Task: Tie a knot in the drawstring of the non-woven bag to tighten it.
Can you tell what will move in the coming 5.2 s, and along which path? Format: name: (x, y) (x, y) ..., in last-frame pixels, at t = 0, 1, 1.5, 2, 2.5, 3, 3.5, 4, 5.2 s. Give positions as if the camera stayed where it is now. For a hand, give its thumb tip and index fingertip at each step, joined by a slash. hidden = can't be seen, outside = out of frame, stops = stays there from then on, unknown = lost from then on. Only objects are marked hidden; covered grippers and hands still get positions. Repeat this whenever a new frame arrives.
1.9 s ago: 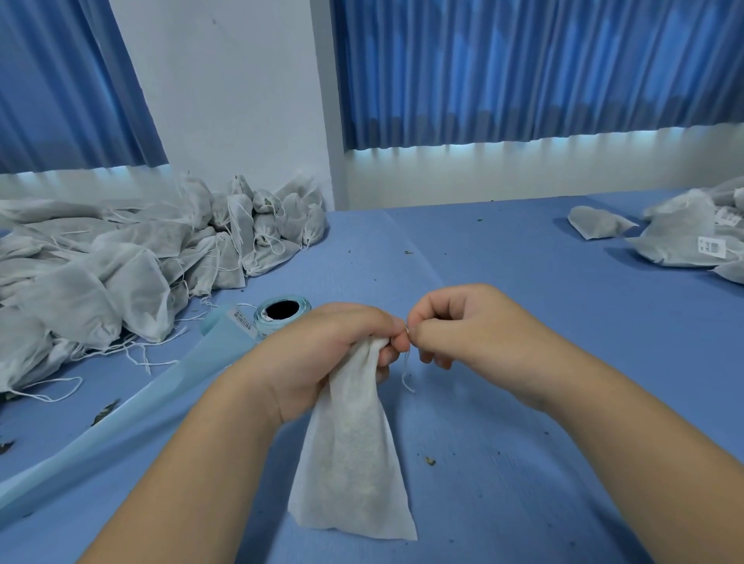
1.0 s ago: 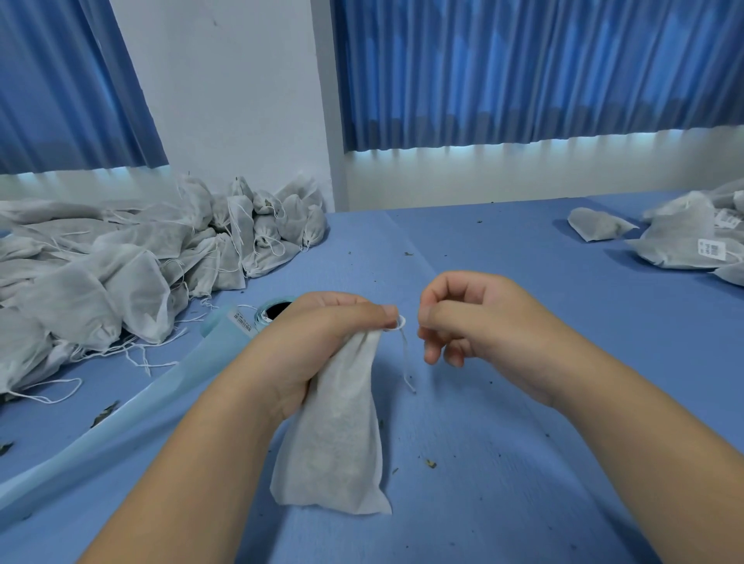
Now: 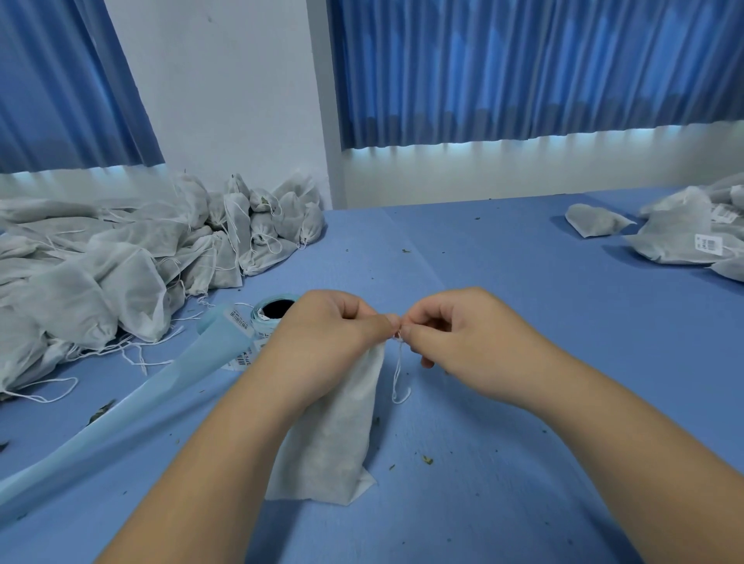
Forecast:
white non-woven drawstring bag: (329, 428) (353, 435) (368, 433) (370, 430) (346, 429) (347, 423) (339, 412) (354, 401) (382, 352)
left hand: (402, 315)/(388, 341) (406, 312)/(403, 337) (401, 304)/(397, 333) (402, 299)/(393, 337) (409, 307)/(400, 334) (405, 298)/(401, 333) (385, 294)/(377, 323) (421, 326)/(401, 302) (387, 311)/(400, 324)
right hand: (397, 325)/(401, 347) (397, 317)/(399, 335) (399, 322)/(409, 330) (395, 314)/(400, 329) (416, 318)/(427, 334) (425, 285)/(441, 289) (425, 293)/(438, 299) (448, 274)/(468, 277) (400, 319)/(379, 319)

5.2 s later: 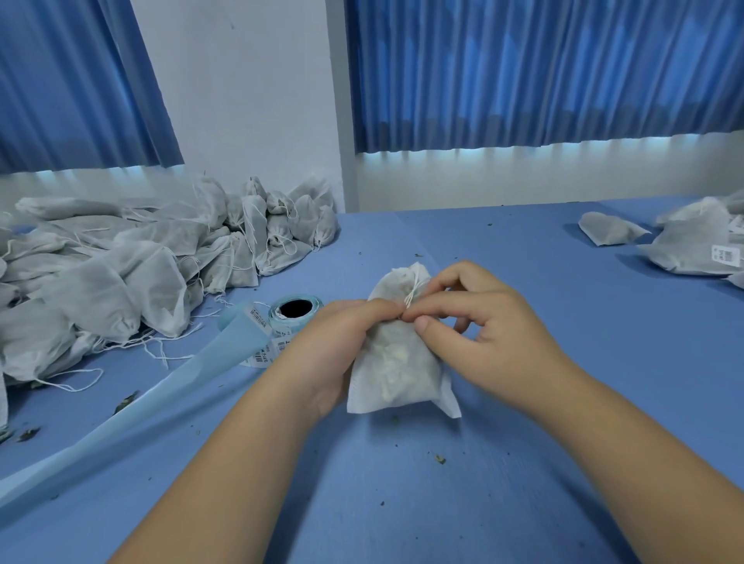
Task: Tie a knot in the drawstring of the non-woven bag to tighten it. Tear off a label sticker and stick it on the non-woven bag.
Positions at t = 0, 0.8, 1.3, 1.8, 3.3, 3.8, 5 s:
white non-woven drawstring bag: (398, 352) (227, 384) (170, 386) (131, 397) (234, 388) (233, 387) (216, 405)
roll of barcode labels on blue backing: (294, 317) (284, 324) (291, 317) (360, 292) stops
left hand: (403, 313)/(414, 326) (208, 331)/(203, 365) (168, 333)/(154, 362) (140, 336)/(124, 370) (233, 335)/(220, 356) (222, 340)/(210, 336) (218, 351)/(213, 365)
right hand: (417, 321)/(396, 320) (298, 357)/(285, 316) (307, 330)/(311, 313) (384, 297)/(379, 284) (308, 333)/(308, 330) (262, 369)/(259, 354) (256, 372)/(249, 382)

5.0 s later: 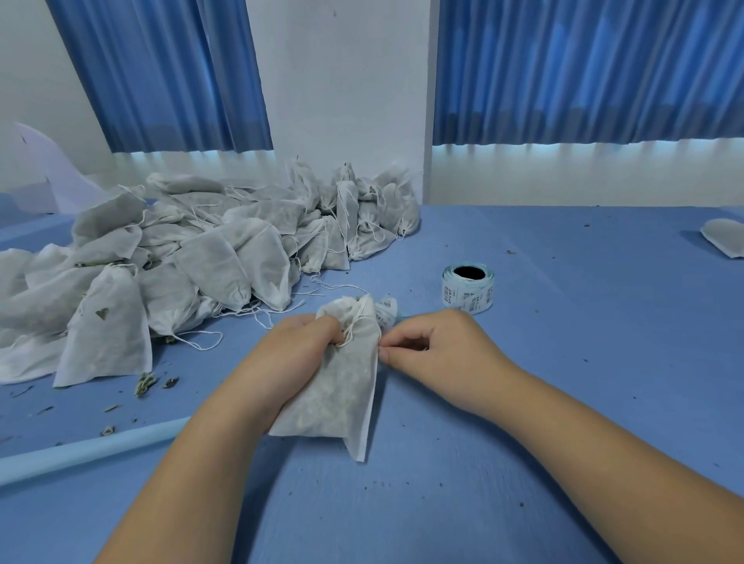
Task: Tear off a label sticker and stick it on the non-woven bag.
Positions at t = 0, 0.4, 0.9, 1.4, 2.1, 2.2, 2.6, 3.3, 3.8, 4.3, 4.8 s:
white non-woven drawstring bag: (337, 380) (334, 380) (327, 375) (433, 354) (593, 396) (588, 401) (601, 407) (590, 402) (587, 399) (610, 403) (619, 403)
white barcode label sticker: hidden (390, 357) (408, 348) (492, 245) (535, 302) (533, 310) (533, 322) (548, 306) (555, 295) (547, 303) (556, 288)
left hand: (338, 329)/(336, 342) (333, 328)/(331, 343) (323, 321)/(321, 338) (405, 313)/(414, 324) (539, 365)/(530, 369) (525, 373)/(525, 372) (526, 375)/(543, 361) (508, 365)/(534, 365) (510, 360)/(532, 363) (530, 364)/(534, 368) (538, 357)/(552, 362)
right hand: (377, 353)/(375, 362) (391, 355)/(399, 363) (418, 346)/(417, 350) (510, 256)/(508, 262) (549, 313)/(538, 318) (546, 318)/(533, 316) (550, 323)/(535, 323) (563, 313)/(549, 319) (570, 306)/(554, 318) (567, 311)/(552, 329) (576, 303)/(557, 330)

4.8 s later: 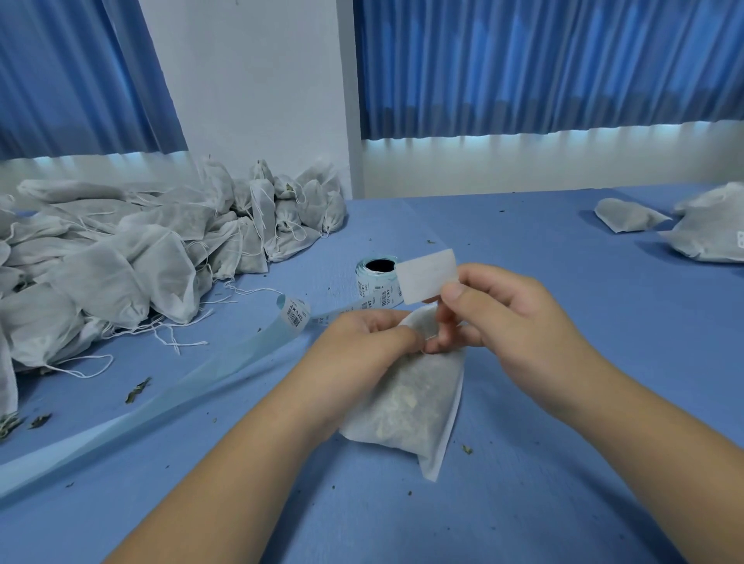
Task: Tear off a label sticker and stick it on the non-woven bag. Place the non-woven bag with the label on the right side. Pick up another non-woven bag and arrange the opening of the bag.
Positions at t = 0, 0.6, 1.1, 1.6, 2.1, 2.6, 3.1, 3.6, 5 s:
white non-woven drawstring bag: (412, 392) (407, 390) (401, 389) (401, 387) (431, 376) (544, 315) outside (689, 212) (689, 212)
white barcode label sticker: (427, 276) (429, 295) (413, 323) (413, 330) (429, 315) (517, 267) outside hidden hidden
white non-woven drawstring bag: (167, 274) (167, 274) (167, 274) (167, 274) (167, 274) (167, 274) (167, 274) (167, 274) (271, 177)
left hand: (425, 344)/(441, 347) (417, 350)/(425, 351) (411, 343)/(436, 335) (417, 323)/(427, 316) (418, 300)/(443, 317) (498, 261)/(510, 272) (555, 241)/(573, 254) (374, 250)/(386, 248) (242, 176)/(246, 170)
right hand: (443, 289)/(432, 317) (451, 300)/(433, 306) (441, 331)/(414, 330) (428, 339)/(412, 348) (428, 321)/(428, 323) (518, 298)/(507, 327) (681, 247)/(688, 249) (380, 262)/(378, 264) (336, 254)/(328, 234)

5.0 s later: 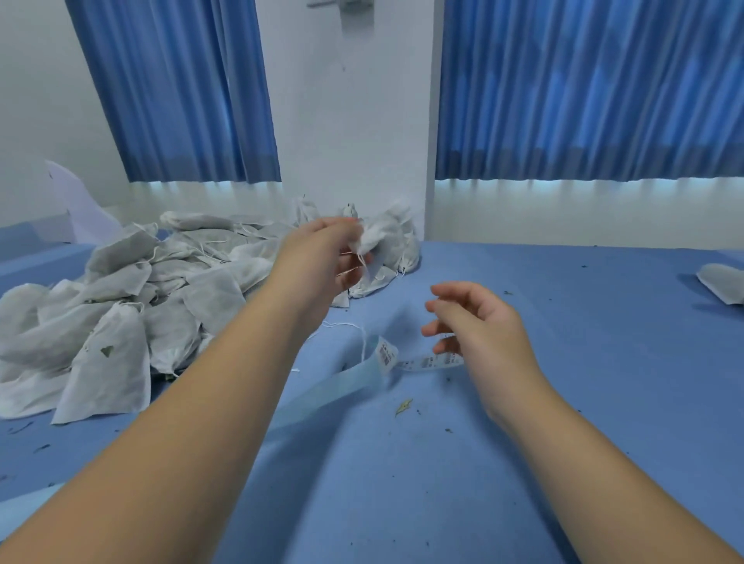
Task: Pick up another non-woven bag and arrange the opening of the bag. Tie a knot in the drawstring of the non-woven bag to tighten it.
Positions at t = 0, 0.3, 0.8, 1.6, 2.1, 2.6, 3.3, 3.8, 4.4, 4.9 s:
white non-woven drawstring bag: (381, 233) (495, 281) (568, 328) (505, 452) (499, 485) (502, 461) (522, 479) (454, 479) (473, 479) (472, 489)
left hand: (360, 231)/(363, 227) (469, 262)/(484, 260) (562, 344)/(568, 334) (575, 388)/(584, 403) (568, 367)/(591, 397) (535, 334)/(576, 344) (557, 373)/(561, 391) (558, 395)/(549, 425) (545, 383)/(537, 398) (558, 397)/(550, 414)
right hand: (435, 308)/(430, 289) (483, 311)/(501, 257) (581, 368)/(529, 326) (583, 379)/(597, 403) (594, 367)/(587, 382) (554, 377)/(544, 392) (561, 366)/(549, 387) (552, 370)/(555, 396) (573, 365)/(578, 380) (554, 399)/(559, 411)

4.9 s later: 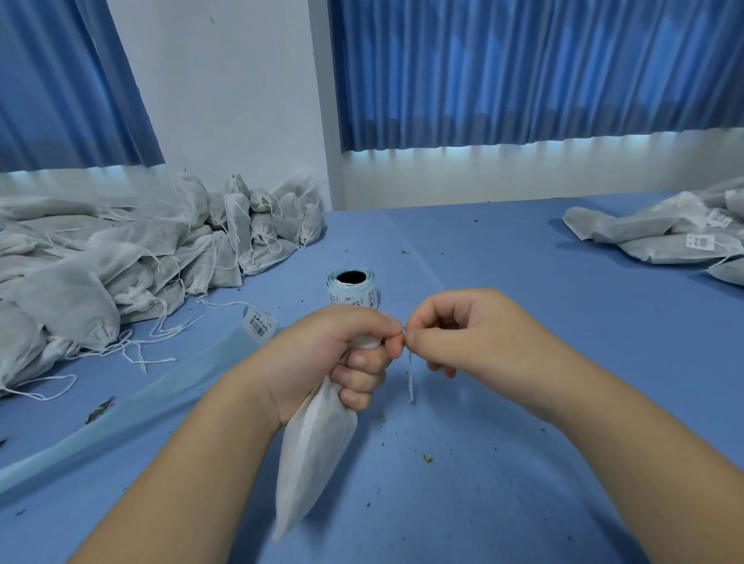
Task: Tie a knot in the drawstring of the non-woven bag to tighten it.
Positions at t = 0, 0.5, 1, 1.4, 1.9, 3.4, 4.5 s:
white non-woven drawstring bag: (316, 440) (322, 442) (323, 447) (331, 445) (342, 447) (345, 452) (360, 444)
left hand: (404, 336)/(392, 353) (413, 342)/(400, 361) (414, 353)/(406, 359) (411, 331)/(399, 338) (412, 325)/(402, 342) (409, 317)/(404, 342) (400, 310)/(394, 343)
right hand: (405, 340)/(405, 349) (414, 354)/(407, 358) (422, 362)/(417, 369) (409, 335)/(420, 333) (415, 334)/(410, 324) (406, 334)/(405, 347) (401, 322)/(403, 343)

